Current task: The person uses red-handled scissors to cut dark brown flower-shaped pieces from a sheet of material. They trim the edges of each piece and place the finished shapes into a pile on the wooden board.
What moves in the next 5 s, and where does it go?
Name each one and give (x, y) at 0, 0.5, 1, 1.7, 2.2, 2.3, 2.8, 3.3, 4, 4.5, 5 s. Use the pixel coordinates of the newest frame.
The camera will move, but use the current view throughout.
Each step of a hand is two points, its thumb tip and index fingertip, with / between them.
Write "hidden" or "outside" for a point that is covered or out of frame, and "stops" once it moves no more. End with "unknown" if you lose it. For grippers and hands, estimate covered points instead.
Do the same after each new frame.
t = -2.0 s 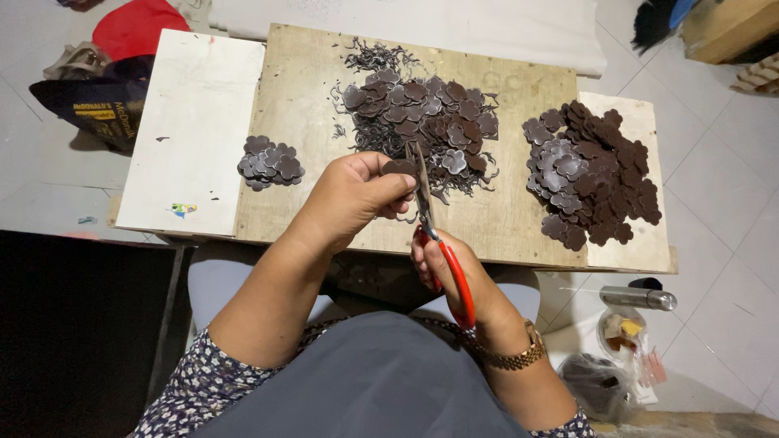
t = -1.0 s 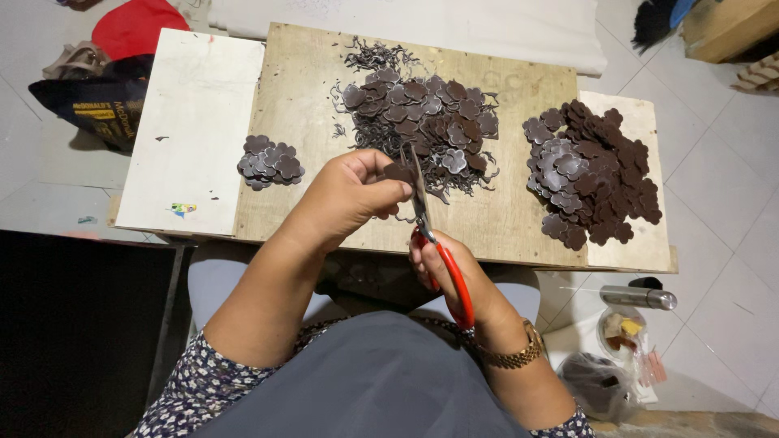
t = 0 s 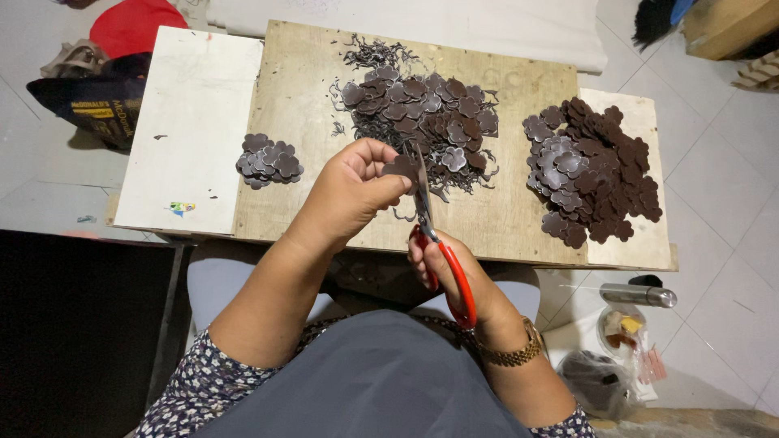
dark brown flower-shaped piece: (402, 173) (400, 169) (403, 167) (408, 171) (408, 172) (411, 175) (413, 181) (419, 183) (429, 188) (426, 184) (421, 182)
left hand: (405, 180)/(400, 163) (407, 176)/(398, 155) (410, 174)/(398, 155) (409, 178)/(397, 160) (411, 180)/(402, 162) (413, 181)/(406, 166) (416, 186)/(409, 175) (416, 184)/(407, 176) (428, 186)/(421, 193) (425, 182)/(419, 191) (421, 182)/(413, 188)
right hand: (429, 244)/(417, 261) (428, 242)/(417, 263) (430, 236)/(418, 260) (429, 243)/(414, 260) (429, 242)/(412, 257) (433, 247)/(410, 258) (433, 254)/(408, 257) (439, 258)/(407, 256) (441, 235)/(409, 247) (441, 239)/(412, 252) (438, 232)/(421, 256)

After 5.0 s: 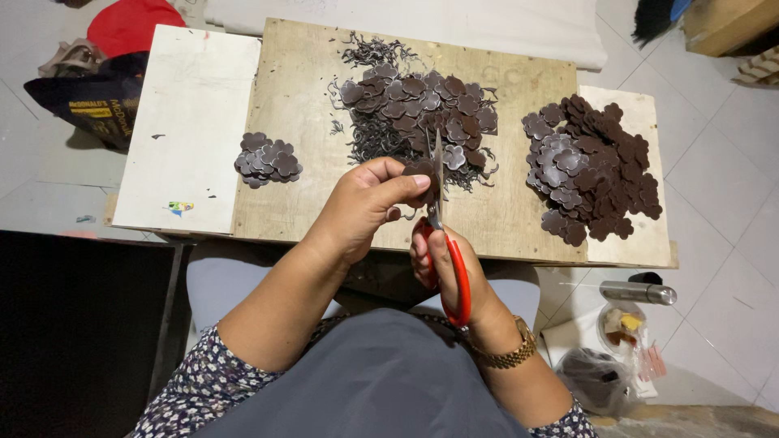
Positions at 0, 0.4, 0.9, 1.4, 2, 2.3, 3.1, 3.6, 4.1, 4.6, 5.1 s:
dark brown flower-shaped piece: (420, 180) (413, 179) (407, 176) (399, 175) (402, 176) (403, 176) (395, 172) stops
left hand: (419, 180)/(412, 186) (411, 175)/(402, 181) (406, 172)/(396, 177) (400, 170)/(391, 176) (402, 171)/(392, 177) (403, 172)/(394, 176) (397, 169)/(387, 173) (401, 173)/(390, 174) (400, 170)/(391, 167) (404, 181)/(392, 162) (402, 176)/(388, 156)
right hand: (437, 230)/(421, 254) (435, 232)/(424, 259) (431, 233)/(423, 261) (427, 233)/(421, 261) (428, 232)/(419, 259) (430, 232)/(418, 256) (424, 234)/(420, 264) (426, 238)/(416, 259) (425, 236)/(418, 263) (427, 243)/(416, 260) (427, 236)/(421, 262)

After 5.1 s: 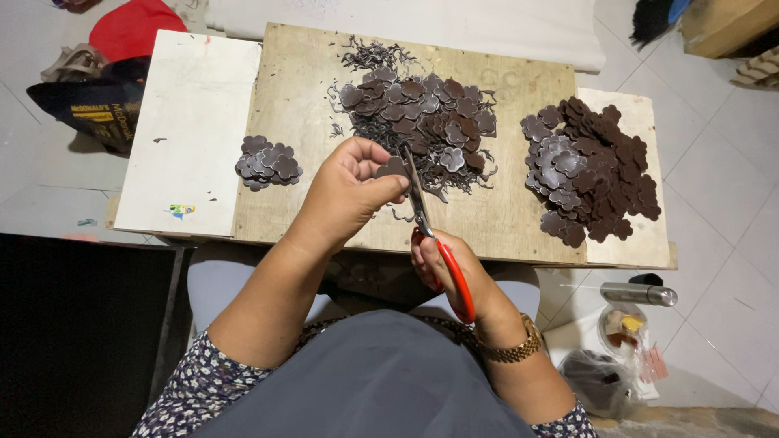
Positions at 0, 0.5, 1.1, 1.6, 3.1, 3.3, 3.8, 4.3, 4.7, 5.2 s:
red-handled scissors: (424, 227) (425, 229) (431, 230) (433, 232) (438, 222) (433, 224) (436, 222) (430, 227) (427, 232) (440, 226)
dark brown flower-shaped piece: (391, 172) (400, 175) (409, 183) (410, 184) (402, 173) (404, 171) (410, 174) (399, 180) (399, 178) (403, 174)
left hand: (401, 178)/(388, 158) (405, 181)/(394, 165) (411, 185)/(404, 176) (411, 186)/(404, 179) (404, 177)/(406, 166) (406, 178)/(410, 165) (409, 182)/(404, 167) (403, 183)/(401, 171) (400, 184)/(396, 170) (286, 154)/(247, 132)

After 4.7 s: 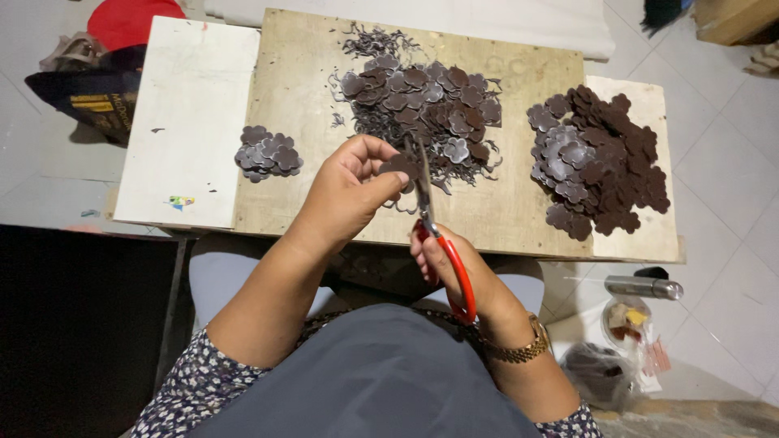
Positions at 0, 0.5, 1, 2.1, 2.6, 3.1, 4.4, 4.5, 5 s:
red-handled scissors: (430, 224) (443, 218) (481, 208) (497, 206) (494, 207) (495, 206) (517, 131) (525, 140) (555, 164)
dark brown flower-shaped piece: hidden hidden hidden hidden hidden hidden (430, 154) (431, 152) (446, 181)
left hand: (402, 175)/(397, 160) (286, 146)/(246, 123) (391, 217)/(356, 149) (445, 154)/(433, 125) (391, 128)/(336, 99) (474, 112)/(467, 95) (415, 158)/(409, 140) (413, 164)/(405, 147) (429, 183)/(430, 175)
right hand: (430, 240)/(418, 252) (436, 229)/(428, 245) (472, 209)/(462, 228) (488, 202)/(474, 221) (482, 202)/(471, 223) (482, 200)/(472, 221) (453, 158)/(466, 157) (473, 161)/(465, 165) (470, 187)/(493, 184)

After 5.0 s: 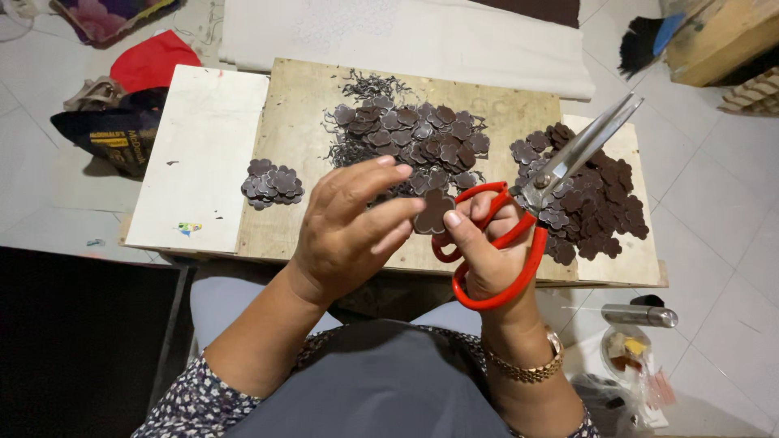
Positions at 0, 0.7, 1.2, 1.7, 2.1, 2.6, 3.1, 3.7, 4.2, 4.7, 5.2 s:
red-handled scissors: (528, 197) (432, 204) (429, 143) (425, 233) (419, 199) (404, 197) (420, 199) (398, 187) (424, 241) stops
dark brown flower-shaped piece: (432, 212) (368, 168) (378, 178) (390, 180) (350, 171) (358, 154) (366, 139) (380, 162) (393, 183) (397, 185) (398, 186)
left hand: (414, 214)/(413, 206) (366, 173)/(368, 167) (370, 179)/(375, 174) (379, 188)/(381, 185) (356, 177)/(353, 164) (362, 190)/(360, 186) (361, 153)/(357, 151) (354, 172)/(354, 167) (386, 184)/(386, 184) (396, 192)/(392, 189) (398, 194)/(394, 191)
right hand: (454, 217)/(475, 214) (418, 227)/(447, 203) (439, 171)/(454, 145) (411, 251)/(396, 238) (401, 232)/(441, 190) (400, 224)/(428, 184) (396, 227)/(432, 197) (393, 216)/(427, 177) (415, 256)/(398, 252) (421, 259)/(394, 260) (425, 258)/(397, 265)

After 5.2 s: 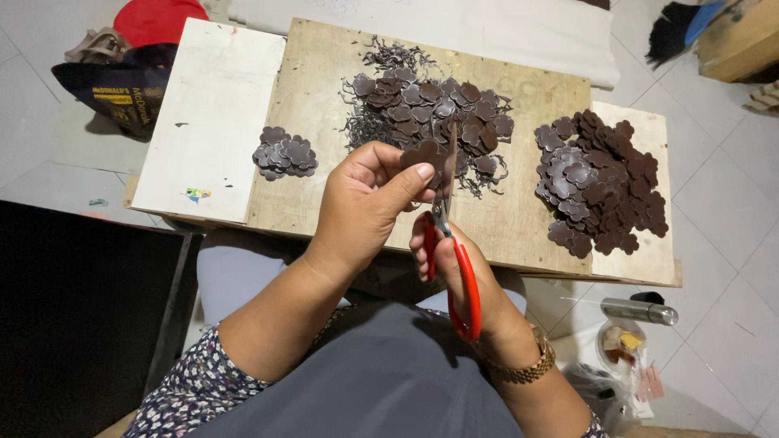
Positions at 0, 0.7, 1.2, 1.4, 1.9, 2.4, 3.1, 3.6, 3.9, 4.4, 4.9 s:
dark brown flower-shaped piece: (422, 163) (419, 169) (418, 171) (419, 170) (423, 174) (423, 171) (426, 184) stops
left hand: (422, 171)/(418, 168) (417, 174)/(409, 170) (417, 178)/(410, 169) (417, 179)/(408, 172) (420, 181)/(410, 177) (421, 180)/(412, 177) (426, 185)/(422, 186) (426, 191)/(422, 190) (426, 188)/(421, 189) (428, 195)/(422, 200) (435, 187)/(426, 193)
right hand: (446, 241)/(413, 245) (447, 254)/(423, 267) (444, 253)/(418, 262) (445, 253)/(421, 262) (444, 252)/(417, 262) (450, 246)/(423, 259) (454, 254)/(416, 255) (454, 262)/(415, 254) (453, 260)/(417, 249) (459, 256)/(415, 251) (447, 241)/(423, 254)

